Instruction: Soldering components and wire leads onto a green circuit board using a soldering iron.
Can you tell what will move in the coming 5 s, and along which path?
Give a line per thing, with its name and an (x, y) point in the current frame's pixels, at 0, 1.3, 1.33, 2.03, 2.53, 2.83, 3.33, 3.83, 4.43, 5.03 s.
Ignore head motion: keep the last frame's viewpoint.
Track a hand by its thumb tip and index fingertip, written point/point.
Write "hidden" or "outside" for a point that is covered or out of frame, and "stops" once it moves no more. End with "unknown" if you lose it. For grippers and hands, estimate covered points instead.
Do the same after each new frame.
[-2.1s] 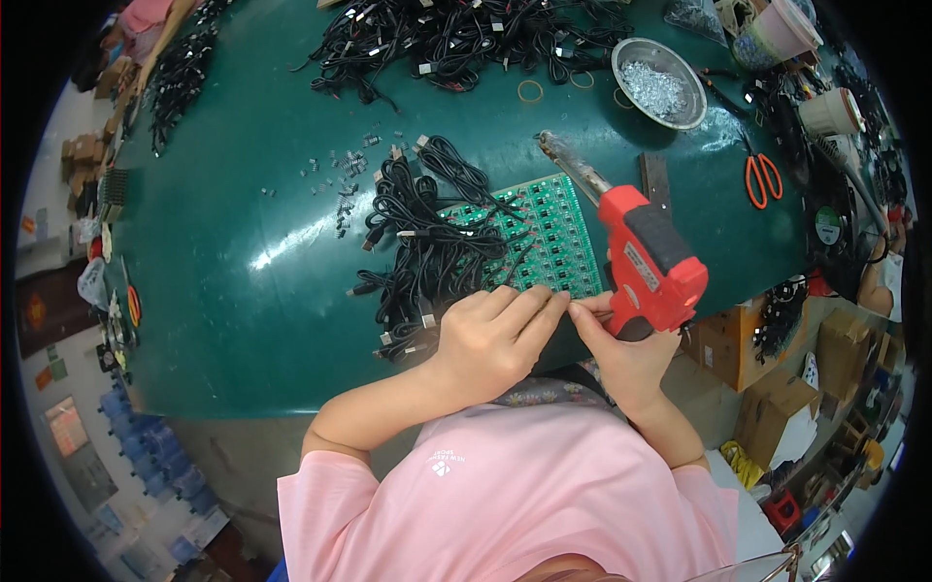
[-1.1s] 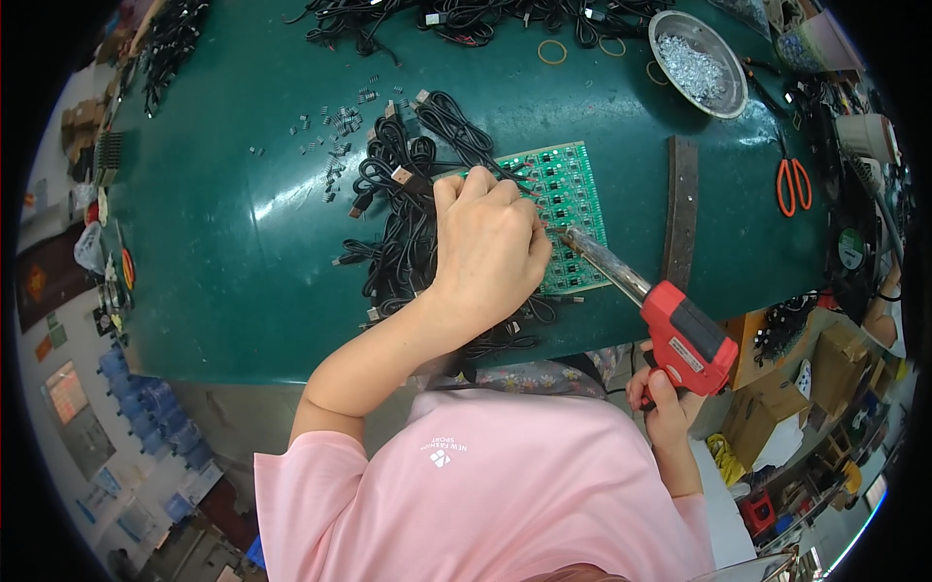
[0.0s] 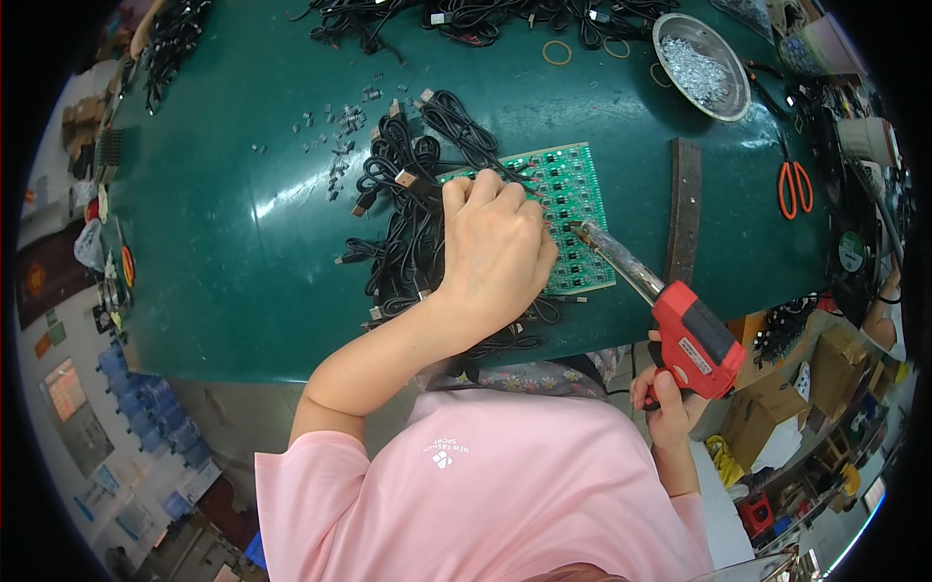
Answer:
red soldering gun: (686, 323) (672, 337) (672, 335) (688, 336) (667, 338) (664, 338) (762, 280) (811, 189) (813, 226) (807, 269)
coiled black USB cable: (428, 194) (435, 203) (434, 201) (433, 196) (436, 196) (435, 196) (431, 195) (493, 276) hidden hidden
right hand: (658, 371)/(656, 331) (649, 384)/(646, 354) (649, 383)/(646, 353) (655, 382)/(653, 356) (640, 385)/(645, 352) (637, 385)/(644, 354) (734, 327)/(732, 284) (782, 205)/(772, 189) (790, 259)/(782, 218) (771, 298)/(772, 260)

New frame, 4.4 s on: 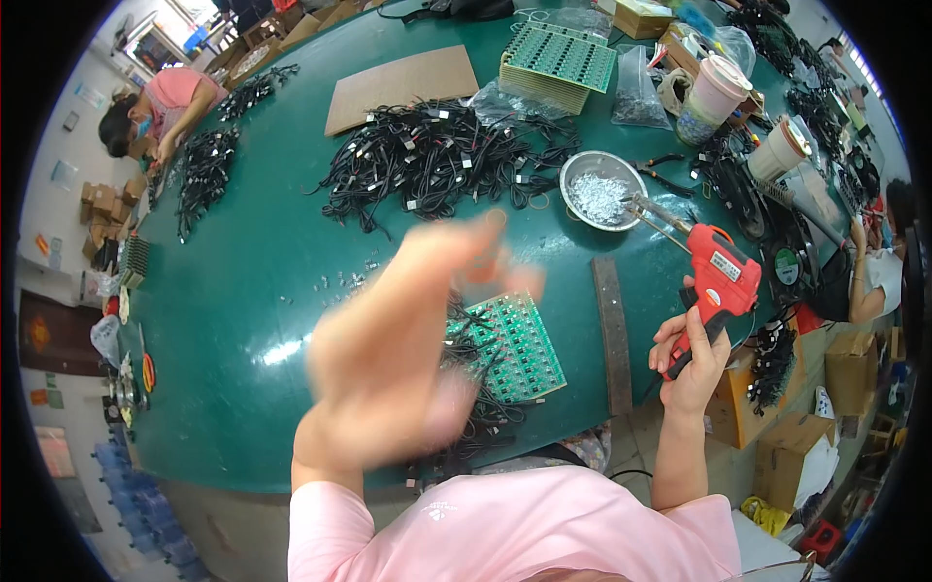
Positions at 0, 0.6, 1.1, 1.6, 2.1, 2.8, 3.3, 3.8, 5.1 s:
red soldering gun: (715, 268) (726, 304) (681, 291) (612, 310) (627, 328) (634, 402) (628, 399) (639, 397) (627, 390)
coiled black USB cable: hidden (496, 159) (479, 326) (433, 408) (406, 374) (428, 385) (431, 385) (431, 383) (418, 367)
left hand: (495, 394)/(480, 219) (512, 113)/(515, 108) (522, 259)/(523, 256) (525, 380)/(528, 365) (359, 341)/(360, 331) (499, 364)/(496, 359) (497, 363)/(493, 360) (497, 364)/(493, 359) (490, 346)/(491, 342)
right hand: (700, 305)/(689, 278) (699, 343)/(696, 314) (627, 348)/(643, 310) (546, 372)/(562, 355) (588, 379)/(591, 378) (622, 449)/(617, 421) (617, 444)/(613, 425) (624, 444)/(618, 422) (613, 436)/(610, 408)

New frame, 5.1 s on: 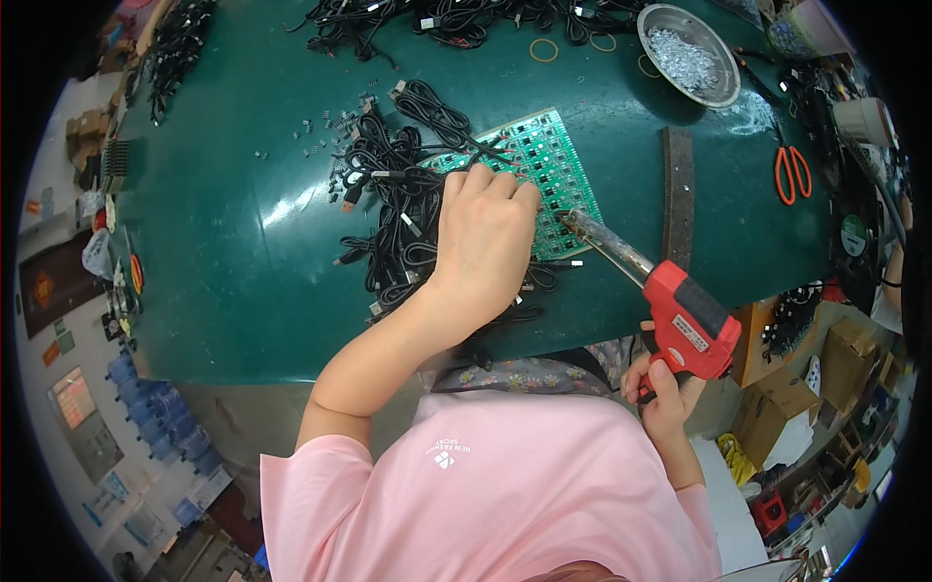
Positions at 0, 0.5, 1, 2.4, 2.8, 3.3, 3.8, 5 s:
red soldering gun: (680, 306) (676, 307) (670, 304) (795, 199) (781, 232) (768, 249) (675, 245) (680, 324)
coiled black USB cable: hidden hidden hidden (431, 14) (427, 20) (462, 284) (437, 273) (439, 189)
left hand: (525, 212)/(527, 207) (533, 215)/(532, 213) (529, 216)/(527, 211) (449, 66)/(462, 34) outside (546, 171)/(552, 157) (574, 296)/(573, 285) (536, 240)/(532, 239)
right hand: (655, 358)/(654, 320) (652, 359)/(648, 326) (646, 356)/(644, 332) (764, 236)/(759, 204) (748, 268)/(745, 234) (728, 291)/(722, 246) (600, 294)/(611, 281) (654, 375)/(660, 344)

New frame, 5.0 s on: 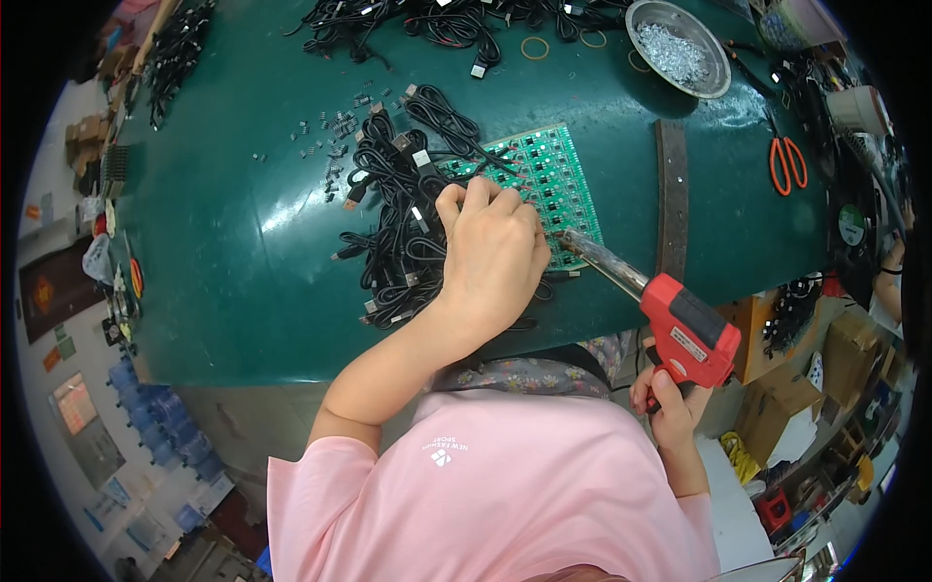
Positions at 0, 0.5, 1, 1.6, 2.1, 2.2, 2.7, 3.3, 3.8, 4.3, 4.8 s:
red soldering gun: (679, 317) (672, 314) (694, 317) (699, 324) (684, 329) (684, 329) (680, 327) (697, 328) (679, 328) (706, 324) (728, 281)
coiled black USB cable: (434, 186) (433, 184) (434, 183) (437, 182) (442, 177) (443, 178) (446, 178) (447, 178) (446, 177) (450, 174) (442, 187)
right hand: (654, 369)/(660, 338) (649, 366)/(648, 346) (670, 371)/(675, 328) (675, 375)/(669, 338) (657, 384)/(653, 350) (658, 383)/(652, 350) (656, 381)/(651, 359) (668, 382)/(667, 347) (656, 379)/(656, 351) (676, 376)/(678, 333) (694, 336)/(697, 290)

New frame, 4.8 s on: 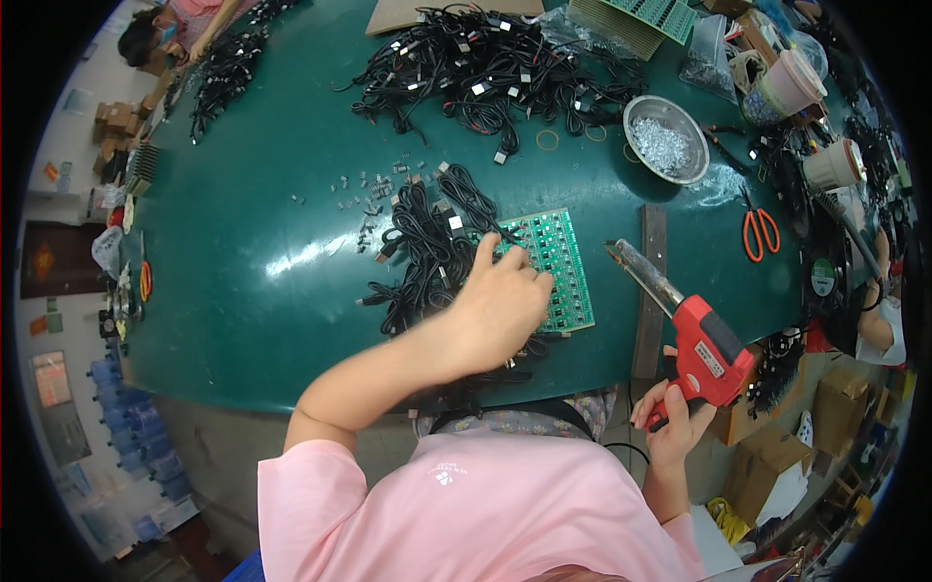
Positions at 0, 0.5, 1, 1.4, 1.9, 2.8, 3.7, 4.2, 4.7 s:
red soldering gun: (703, 338) (712, 350) (718, 347) (666, 318) (647, 324) (662, 388) stops
coiled black USB cable: hidden (461, 102) (496, 295) (472, 339) (464, 345) (449, 308) stops
left hand: (530, 300)/(527, 290) (463, 88)/(457, 80) (521, 230)/(524, 209) (558, 355)/(566, 347) (549, 368)/(556, 359) (542, 314)/(540, 309) (541, 309)/(539, 304) unknown
right hand: (673, 386)/(677, 348) (679, 390)/(684, 356) (680, 389)/(685, 352) (596, 358)/(624, 325) (579, 372)/(584, 366) (642, 431)/(640, 407) (639, 423)/(638, 406) (641, 427)/(644, 401) (641, 429)/(642, 398)

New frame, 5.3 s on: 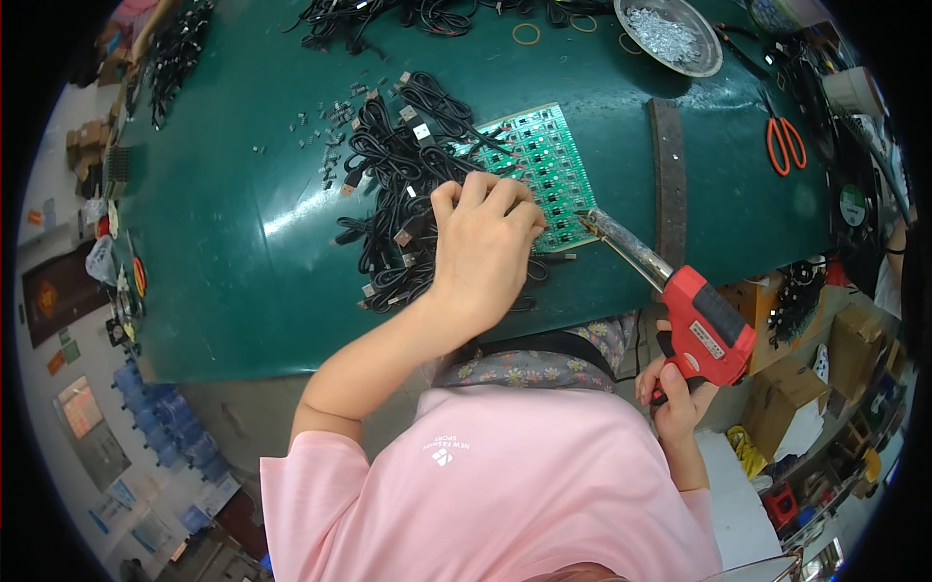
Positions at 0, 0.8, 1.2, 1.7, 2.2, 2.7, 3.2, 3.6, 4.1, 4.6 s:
red soldering gun: (700, 311) (672, 327) (670, 326) (704, 314) (716, 282) (729, 284) (719, 298) (707, 319) (674, 329) (675, 327)
coiled black USB cable: hidden hidden hidden hidden (418, 19) (346, 19) (459, 243) (435, 197) (437, 195) (444, 193)
left hand: (533, 226)/(533, 220) (511, 249)/(537, 232) (518, 253)/(538, 233) (518, 253)/(535, 235) (436, 38)/(440, 31) outside (531, 268)/(538, 262) (533, 243)/(533, 237) stops
right hand: (666, 361)/(663, 323) (642, 377)/(644, 345) (641, 376)/(640, 363) (668, 362)/(670, 318) (677, 334)/(689, 290) (689, 329)/(701, 284) (679, 343)/(688, 297) (669, 364)/(676, 318) (644, 381)/(649, 344) (644, 381)/(650, 351)

